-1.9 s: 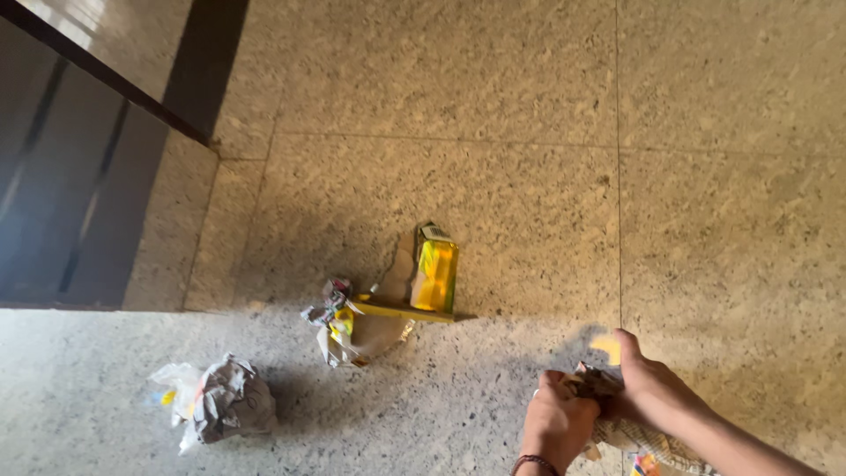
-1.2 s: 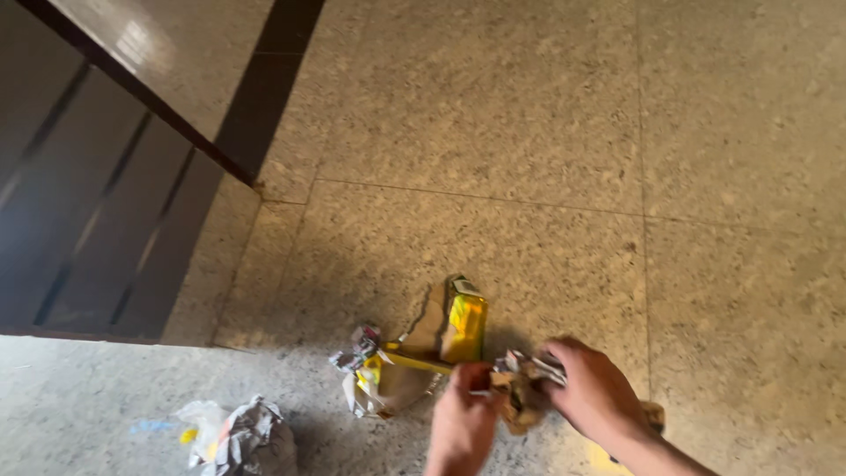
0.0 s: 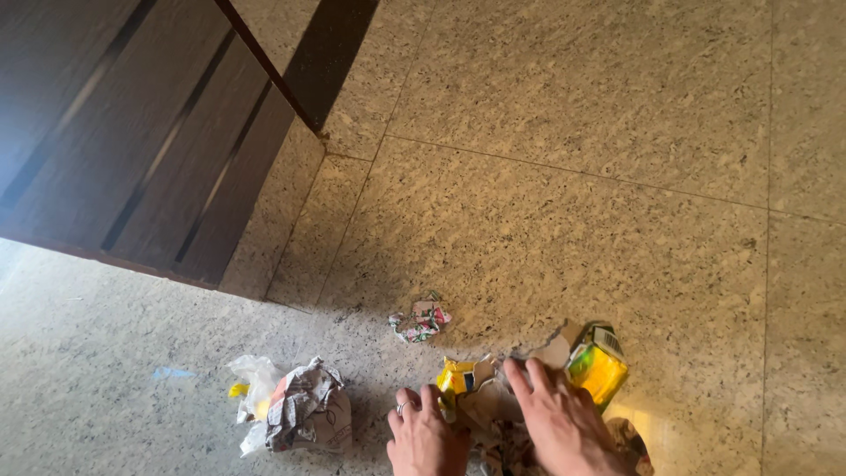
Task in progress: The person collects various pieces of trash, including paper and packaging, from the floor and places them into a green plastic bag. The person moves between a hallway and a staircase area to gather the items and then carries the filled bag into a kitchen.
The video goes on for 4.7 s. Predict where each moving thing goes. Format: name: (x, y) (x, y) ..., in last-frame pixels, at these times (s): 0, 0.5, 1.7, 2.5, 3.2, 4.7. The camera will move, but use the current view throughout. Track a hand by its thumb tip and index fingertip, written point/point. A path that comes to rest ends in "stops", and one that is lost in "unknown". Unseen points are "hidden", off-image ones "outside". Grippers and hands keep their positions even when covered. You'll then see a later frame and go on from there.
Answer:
torn yellow cardboard box: (571, 368) (605, 399) outside hidden hidden hidden
crumpled brown paper: (509, 450) (514, 472) hidden hidden hidden hidden
crumpled newspaper sheet: (482, 401) (499, 405) hidden hidden hidden hidden
small yellow scrap: (456, 378) (470, 391) hidden hidden hidden hidden
left hand: (462, 421)/(432, 391) (466, 423)/(446, 406) unknown
right hand: (565, 421)/(514, 358) (583, 426)/(532, 370) unknown

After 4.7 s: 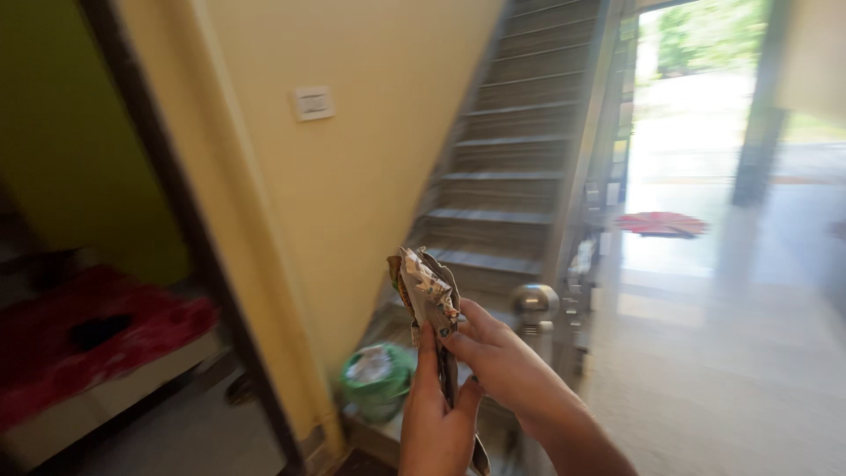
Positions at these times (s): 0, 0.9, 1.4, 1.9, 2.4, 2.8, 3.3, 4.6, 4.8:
torn yellow cardboard box: (431, 311) (302, 243) (307, 235) (331, 254) (352, 288) (364, 318) (370, 353) (380, 369) (382, 373)
crumpled brown paper: (428, 284) (304, 227) (296, 226) (320, 250) (341, 287) (352, 319) (364, 356) hidden hidden
left hand: (477, 383)/(426, 316) (317, 269)/(302, 248) (306, 228)/(296, 227) (325, 248)/(320, 245) (345, 291)/(342, 290) (350, 324)/(346, 317) (358, 360)/(355, 352) (368, 387)/(365, 375) (371, 388)/(366, 377)
right hand: (444, 335)/(440, 307) (314, 249)/(313, 239) (311, 240)/(305, 230) (334, 258)/(328, 254) (349, 282)/(346, 286) (375, 317)/(369, 310) (384, 355)/(377, 347) (375, 382)/(369, 378) (372, 387)/(371, 382)

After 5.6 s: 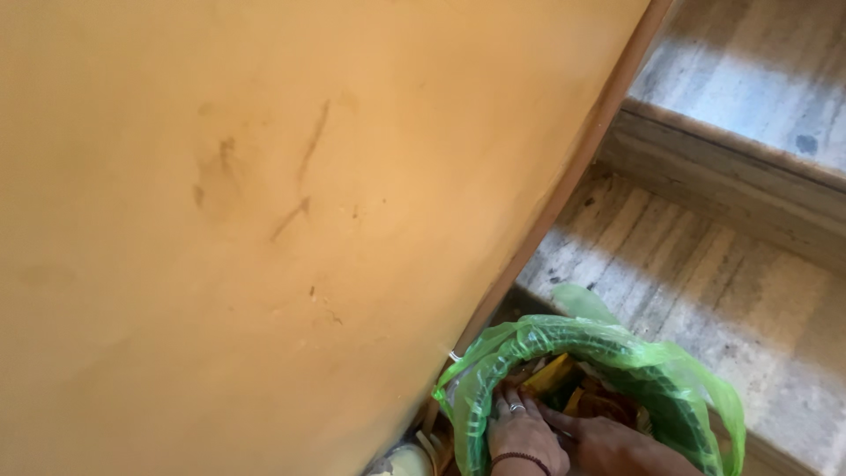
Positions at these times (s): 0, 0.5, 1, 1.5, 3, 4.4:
torn yellow cardboard box: (571, 389) (577, 387) (572, 400) (576, 398) (571, 410) hidden
right hand: (562, 440)/(541, 399) (570, 452)/(559, 408) (647, 464)/(630, 438) (622, 474)/(629, 475) outside/(611, 428) unknown

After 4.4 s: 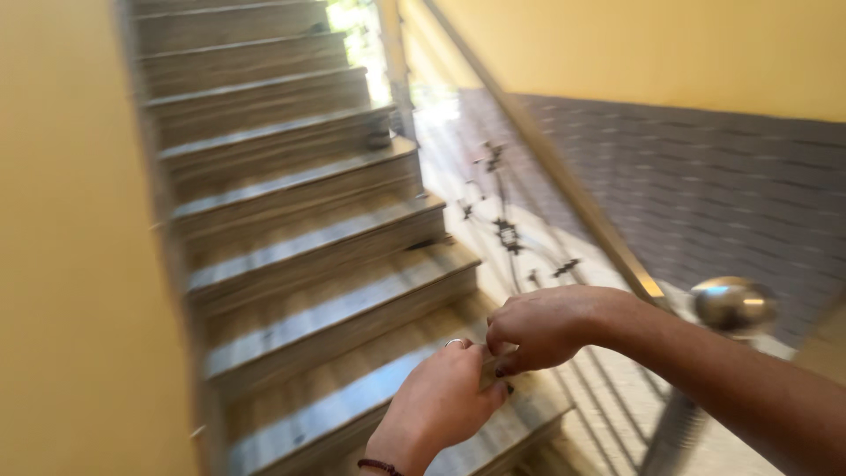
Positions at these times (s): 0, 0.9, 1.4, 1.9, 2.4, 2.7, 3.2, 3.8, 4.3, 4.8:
left hand: (503, 391)/(479, 374) outside outside outside outside outside outside outside outside outside
right hand: (504, 373)/(516, 366) outside outside outside outside outside outside outside outside outside

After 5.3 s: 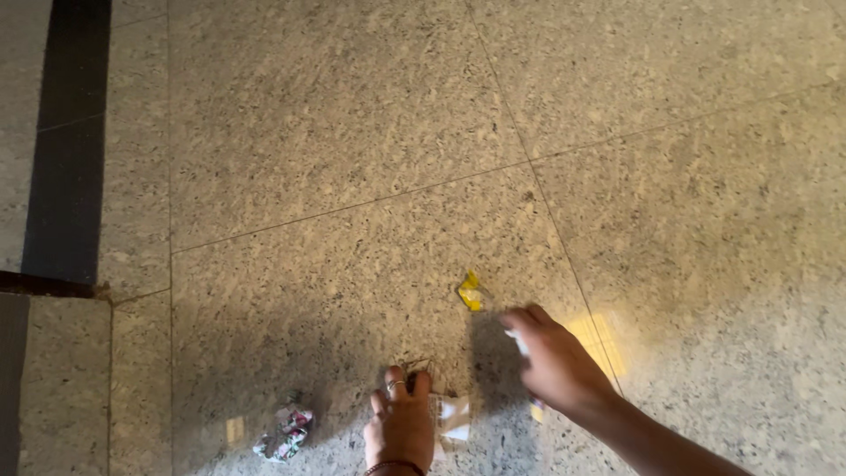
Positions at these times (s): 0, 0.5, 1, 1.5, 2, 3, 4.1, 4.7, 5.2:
crumpled newspaper sheet: (443, 413) (446, 412) (444, 422) outside outside outside outside hidden hidden
small crumpled colorful paper: (284, 434) (284, 434) (284, 434) (284, 434) (287, 427) outside hidden hidden hidden
small yellow scrap: (471, 291) (488, 315) (517, 374) (428, 448) (344, 438) outside hidden hidden hidden
orange and white wrapper: (531, 390) (549, 431) (567, 472) outside outside outside outside hidden hidden
left hand: (417, 418)/(421, 383) (423, 422)/(424, 379) (427, 436)/(419, 407) outside/(286, 463) outside outside outside unknown
right hand: (538, 361)/(498, 324) (528, 358)/(476, 314) (541, 420)/(513, 396) (451, 461)/(438, 465) (344, 445)/(291, 417) outside unknown

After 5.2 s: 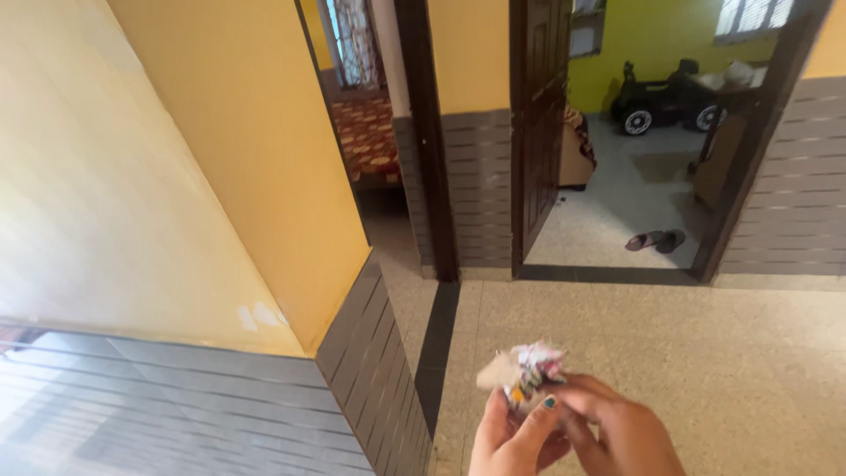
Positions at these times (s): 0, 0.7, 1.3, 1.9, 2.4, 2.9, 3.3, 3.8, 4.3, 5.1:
crumpled newspaper sheet: (513, 390) (500, 317) (554, 387) hidden hidden hidden hidden hidden hidden hidden
small crumpled colorful paper: (539, 360) (526, 279) (532, 289) hidden hidden hidden hidden hidden hidden hidden
orange and white wrapper: (520, 391) (479, 307) hidden hidden hidden hidden hidden hidden hidden hidden
left hand: (537, 400)/(533, 379) (515, 344)/(478, 298) (543, 454)/(489, 391) unknown
right hand: (558, 412)/(547, 387) (523, 367)/(505, 321) (599, 351)/(559, 349) unknown

